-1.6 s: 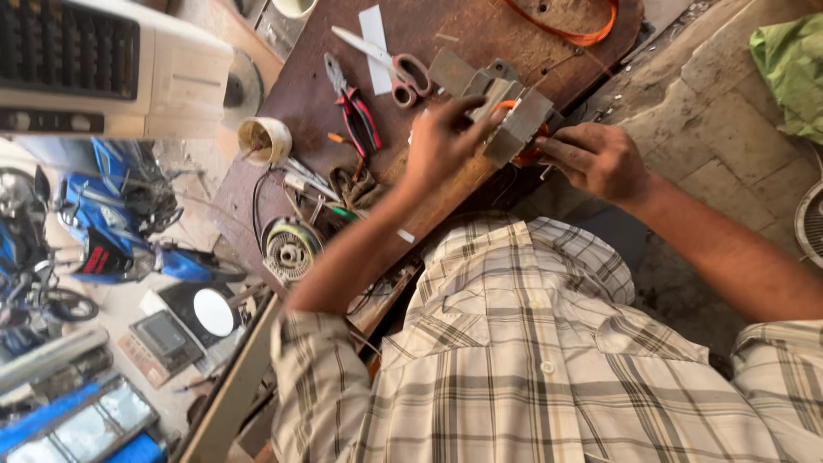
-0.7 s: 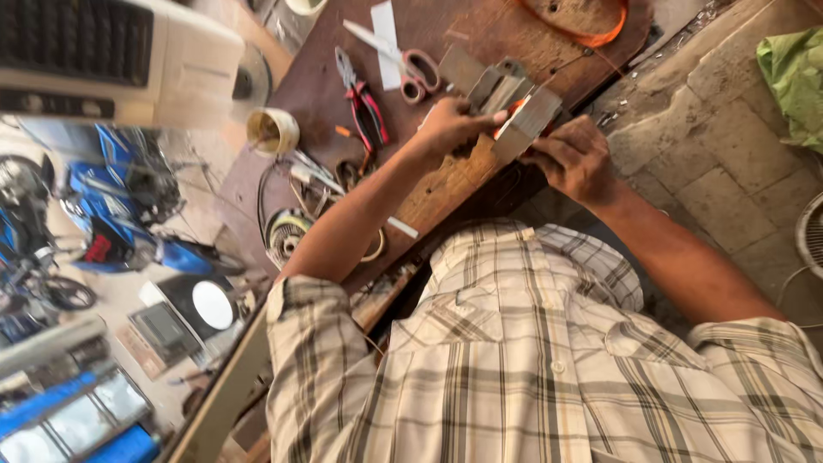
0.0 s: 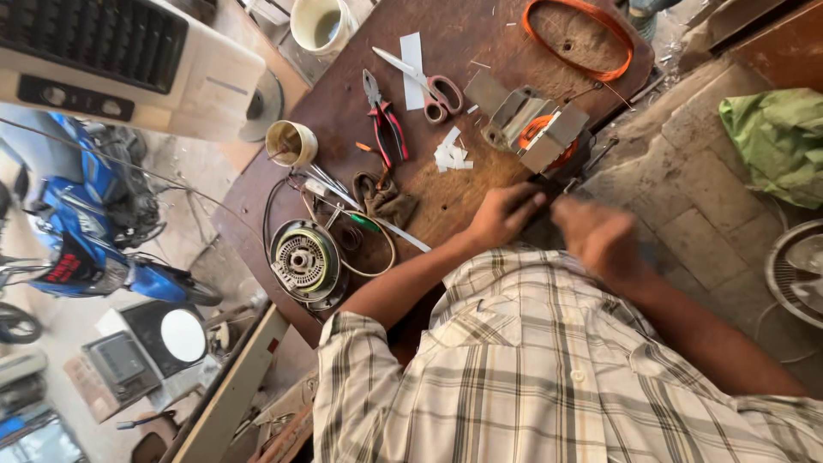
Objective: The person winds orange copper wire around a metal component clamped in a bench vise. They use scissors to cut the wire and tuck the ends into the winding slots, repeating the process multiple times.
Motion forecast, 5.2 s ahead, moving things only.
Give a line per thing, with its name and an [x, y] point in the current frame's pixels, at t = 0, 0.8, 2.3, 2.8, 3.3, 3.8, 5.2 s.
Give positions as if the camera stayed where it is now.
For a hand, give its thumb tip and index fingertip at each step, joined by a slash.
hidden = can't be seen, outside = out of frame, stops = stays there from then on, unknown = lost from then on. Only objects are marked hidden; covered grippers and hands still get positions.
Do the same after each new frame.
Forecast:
metal stator with orange windings: [554, 139] [554, 139] [563, 142] [577, 133] [554, 131] [538, 140] [561, 137]
metal vise handle rod: [588, 168] hidden [612, 166] [636, 173] [626, 180] [617, 186] [644, 163]
left hand: [543, 212]/[549, 198] [537, 205]/[540, 200] [554, 190]/[574, 152] [568, 182]/[584, 142] [565, 100]/[572, 120] [559, 102]/[563, 124] [593, 103]/[579, 133]
right hand: [564, 217]/[562, 206] [547, 208]/[553, 202] [633, 138]/[621, 140] [584, 200]/[590, 192] [577, 182]/[617, 148] [571, 185]/[614, 152] [635, 140]/[621, 155]

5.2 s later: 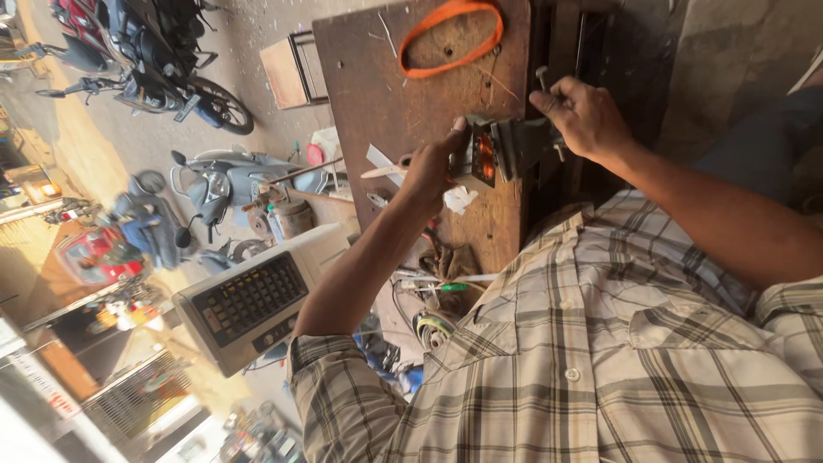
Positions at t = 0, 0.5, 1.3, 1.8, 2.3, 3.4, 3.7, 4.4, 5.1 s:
metal stator with orange windings: [477, 154] [477, 168] [491, 179] [450, 137] stops
orange copper wire coil: [450, 37] [450, 37] [450, 37] [450, 37] [450, 37] [430, 11] outside [763, 42] [732, 64]
metal vise handle rod: [550, 113] [515, 99] stops
left hand: [461, 125]/[479, 145] [476, 182]/[477, 164] [496, 189]/[486, 165] [494, 186]/[487, 185] [495, 185]/[484, 190] [440, 218]/[432, 205] [564, 212]/[556, 163] [685, 126]/[690, 111] [632, 90]/[643, 103]
right hand: [536, 99]/[552, 107] [522, 87]/[531, 52] [539, 101]/[546, 94] [520, 164]/[520, 168] [526, 179]/[530, 171] outside outside [744, 77]/[737, 68] [789, 45]/outside

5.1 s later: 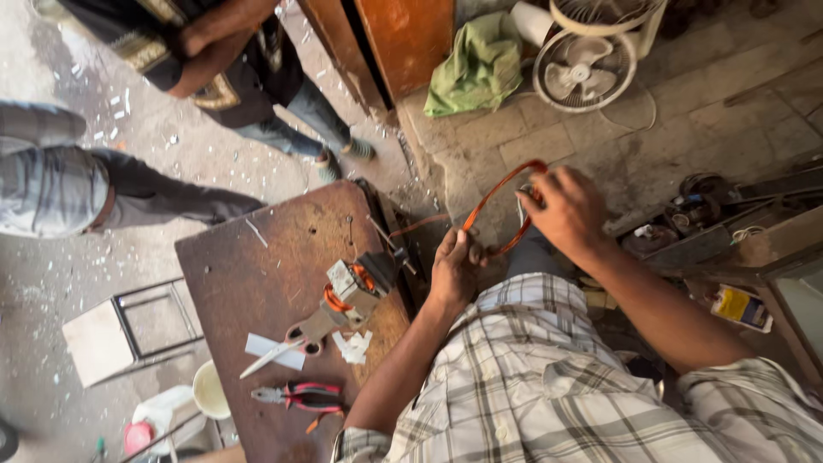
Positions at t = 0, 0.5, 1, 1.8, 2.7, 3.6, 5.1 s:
orange copper wire coil: [504, 208] [509, 232] [526, 275] [492, 291] [515, 271] hidden [449, 322]
left hand: [462, 233]/[472, 239] [466, 240]/[472, 252] [485, 263]/[494, 267] [456, 262]/[462, 276] [478, 271]/[489, 268] [414, 338]/[431, 350] [448, 321]/[458, 321]
right hand: [523, 195]/[537, 184] [621, 218]/[618, 216] [522, 257]/[509, 226] [520, 283]/[487, 274] [551, 285]/[546, 282] [445, 357]/[414, 334] [473, 365]/[411, 317]

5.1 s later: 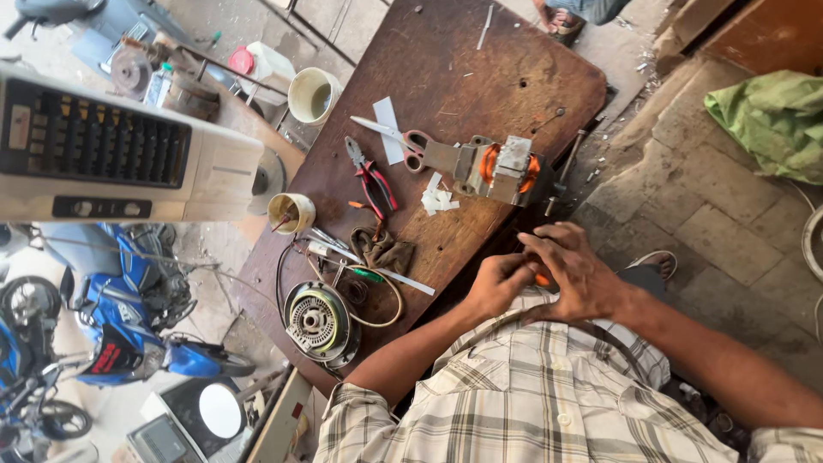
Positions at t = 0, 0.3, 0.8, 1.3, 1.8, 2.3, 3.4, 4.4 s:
orange copper wire coil: [543, 273] [580, 274] [564, 256] [593, 227] [609, 229] [594, 218] hidden hidden
left hand: [532, 265]/[536, 272] [507, 238]/[513, 260] [519, 244]/[535, 209] [483, 174]/[486, 178] [494, 176]/[496, 176] [497, 169]/[505, 170] [487, 166]/[501, 145] [465, 157]/[468, 141]
right hand: [522, 322]/[522, 236] [510, 285]/[526, 251] [531, 262]/[566, 234] [537, 210]/[564, 176] [528, 215]/[541, 174] [555, 185]/[555, 163] [552, 183]/[551, 157] [553, 180]/[548, 155]

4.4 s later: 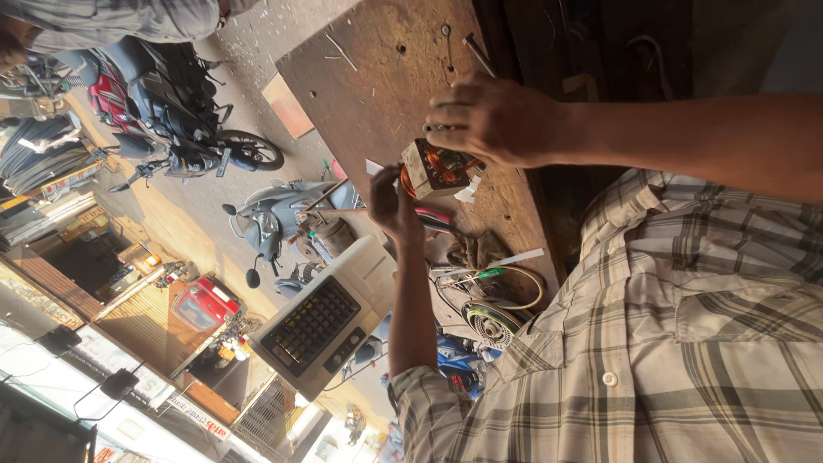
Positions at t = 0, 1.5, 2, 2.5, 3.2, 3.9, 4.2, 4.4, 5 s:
orange copper wire coil: hidden [515, 113] [514, 137] [503, 151] [505, 146] [508, 160] [507, 163] [496, 148] [469, 119]
left hand: [410, 182]/[401, 169] [462, 194]/[455, 171] [455, 208]/[454, 189] [454, 216]/[452, 197] [436, 204]/[428, 184] [444, 194]/[446, 188] [461, 194]/[462, 186] [461, 189]/[468, 186] [474, 229]/[450, 221]
right hand: [467, 147]/[441, 138] [508, 182]/[500, 172] [519, 190]/[500, 166] [496, 198]/[501, 190] [503, 204]/[482, 200] [547, 181]/[516, 177] [538, 186]/[512, 179] [545, 179]/[530, 172] [513, 177]/[476, 181]

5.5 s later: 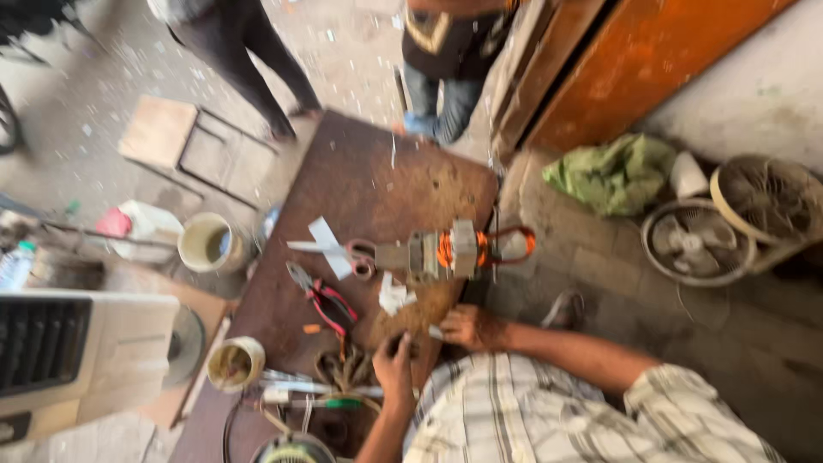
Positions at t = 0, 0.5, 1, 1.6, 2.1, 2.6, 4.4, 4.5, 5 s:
scissors with pink-brown handles: [343, 252] [343, 252] [350, 281] [383, 360] [392, 361] [402, 356] [407, 291] stops
small white insulation paper piece: [436, 332] [407, 336] [363, 368] [349, 351] [371, 335] [375, 337] hidden [483, 312] hidden
left hand: [405, 340]/[404, 335] [417, 357]/[401, 346] [356, 369]/[349, 358] [340, 354]/[335, 342] [362, 337]/[360, 326] [365, 340]/[367, 329] [445, 346]/[456, 337] [412, 296]/[408, 290] [439, 277]/[435, 255]
right hand: [456, 344]/[440, 338] [417, 344]/[412, 342] [395, 290]/[371, 264] [419, 381]/[394, 342] [425, 396]/[396, 344] [435, 367]/[405, 336] [473, 344]/[470, 330] [495, 312]/[493, 301] [488, 281]/[484, 271]

